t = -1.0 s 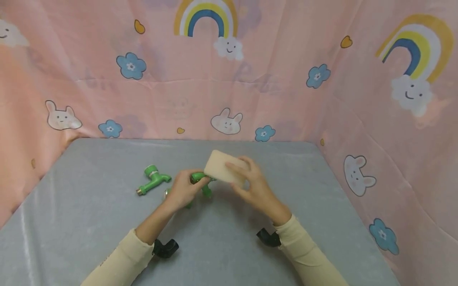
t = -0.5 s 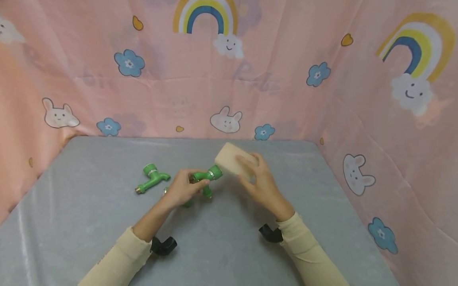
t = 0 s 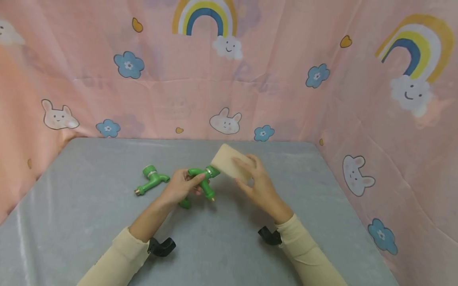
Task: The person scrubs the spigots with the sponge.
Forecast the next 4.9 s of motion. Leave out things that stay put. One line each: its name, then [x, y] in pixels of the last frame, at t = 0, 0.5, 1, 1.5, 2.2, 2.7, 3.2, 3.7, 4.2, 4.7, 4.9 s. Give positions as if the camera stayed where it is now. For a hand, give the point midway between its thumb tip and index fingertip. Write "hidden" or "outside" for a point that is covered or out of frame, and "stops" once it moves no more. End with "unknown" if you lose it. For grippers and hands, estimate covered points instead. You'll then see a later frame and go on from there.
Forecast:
beige sponge: [232, 163] [227, 167] [236, 163] [231, 169] [224, 174] [239, 168] [232, 173] [227, 173] [238, 171] [229, 177] [230, 174]
left hand: [213, 178] [210, 171] [209, 169] [208, 169] [207, 168] [211, 172] stops
right hand: [240, 168] [238, 172] [247, 166] [241, 171] [234, 177] [248, 171] [241, 175] [239, 174] [246, 173] [237, 179] [238, 177]

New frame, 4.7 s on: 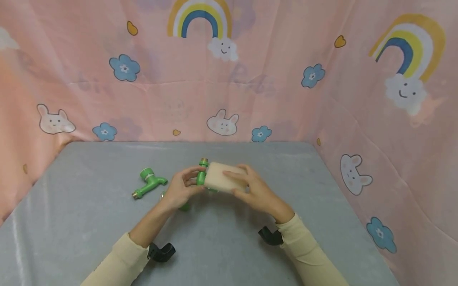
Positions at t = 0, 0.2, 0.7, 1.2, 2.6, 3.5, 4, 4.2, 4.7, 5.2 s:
beige sponge: [226, 179] [227, 175] [225, 168] [225, 174] [218, 166] [216, 167] [220, 169] [231, 165] [233, 167] [244, 161]
green spigot: [202, 176] [201, 175] [197, 171] [204, 173] [199, 179] [208, 187] [200, 176] [200, 173] [204, 175] [204, 180]
left hand: [212, 178] [210, 175] [204, 169] [212, 173] [207, 168] [221, 186] [214, 176] [210, 172] [211, 174] [210, 179]
right hand: [235, 181] [236, 178] [236, 173] [236, 172] [233, 171] [226, 174] [230, 175] [239, 171] [241, 170] [253, 165]

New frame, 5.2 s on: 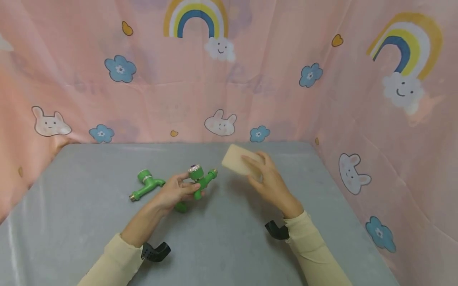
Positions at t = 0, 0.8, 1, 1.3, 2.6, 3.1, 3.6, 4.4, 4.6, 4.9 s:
beige sponge: [242, 161] [237, 166] stops
green spigot: [202, 181] [206, 190] [207, 191] [208, 192] [204, 200] stops
green spigot: [180, 207] [180, 207] [180, 207] [180, 207] [180, 207] [180, 207] [180, 207] [170, 200] [171, 197] [172, 190]
left hand: [208, 180] [209, 185] [209, 185] [209, 187] [203, 188] [192, 174] [181, 178] [176, 199] [178, 194] [181, 181]

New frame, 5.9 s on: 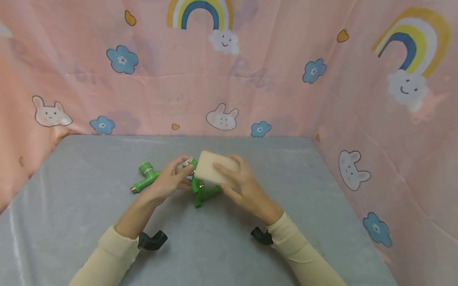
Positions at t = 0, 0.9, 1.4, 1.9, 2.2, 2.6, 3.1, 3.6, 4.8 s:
beige sponge: [217, 169] [225, 168] [243, 162] [225, 169] [239, 161] [217, 170] [232, 160] [231, 164] [222, 170]
green spigot: [194, 174] [199, 175] [198, 177] [198, 176] [197, 174] [195, 175] [204, 178] [205, 179] [195, 177]
left hand: [201, 163] [209, 167] [204, 166] [203, 162] [202, 163] [213, 173] [211, 170] [212, 172] [211, 174]
right hand: [225, 174] [232, 171] [247, 165] [232, 172] [245, 165] [227, 174] [238, 166] [239, 168] [233, 170]

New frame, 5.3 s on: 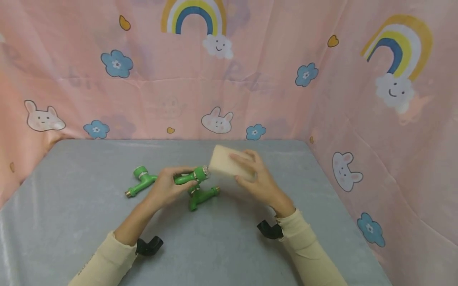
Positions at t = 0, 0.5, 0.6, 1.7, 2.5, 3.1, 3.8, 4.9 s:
beige sponge: [230, 163] [225, 167] [229, 165] [223, 165] [223, 164] [229, 160] [220, 171] [231, 160]
green spigot: [192, 176] [192, 174] [191, 173] [191, 169] [194, 167] [199, 171] [194, 175] [194, 167]
right hand: [237, 167] [234, 171] [236, 168] [229, 170] [232, 169] [236, 166] [228, 175] [238, 164]

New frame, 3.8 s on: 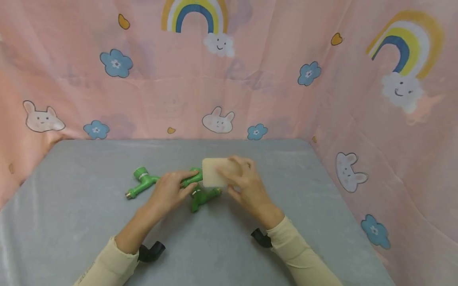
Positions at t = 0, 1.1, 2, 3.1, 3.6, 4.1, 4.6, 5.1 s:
beige sponge: [221, 172] [233, 161] [231, 167] [227, 161] [235, 164] [231, 166] [218, 171] [222, 166]
left hand: [205, 178] [200, 171] [197, 172] [204, 182] [205, 184] [205, 185] [204, 182] [199, 173]
right hand: [230, 176] [240, 166] [239, 169] [238, 166] [242, 168] [240, 169] [230, 174] [232, 172]

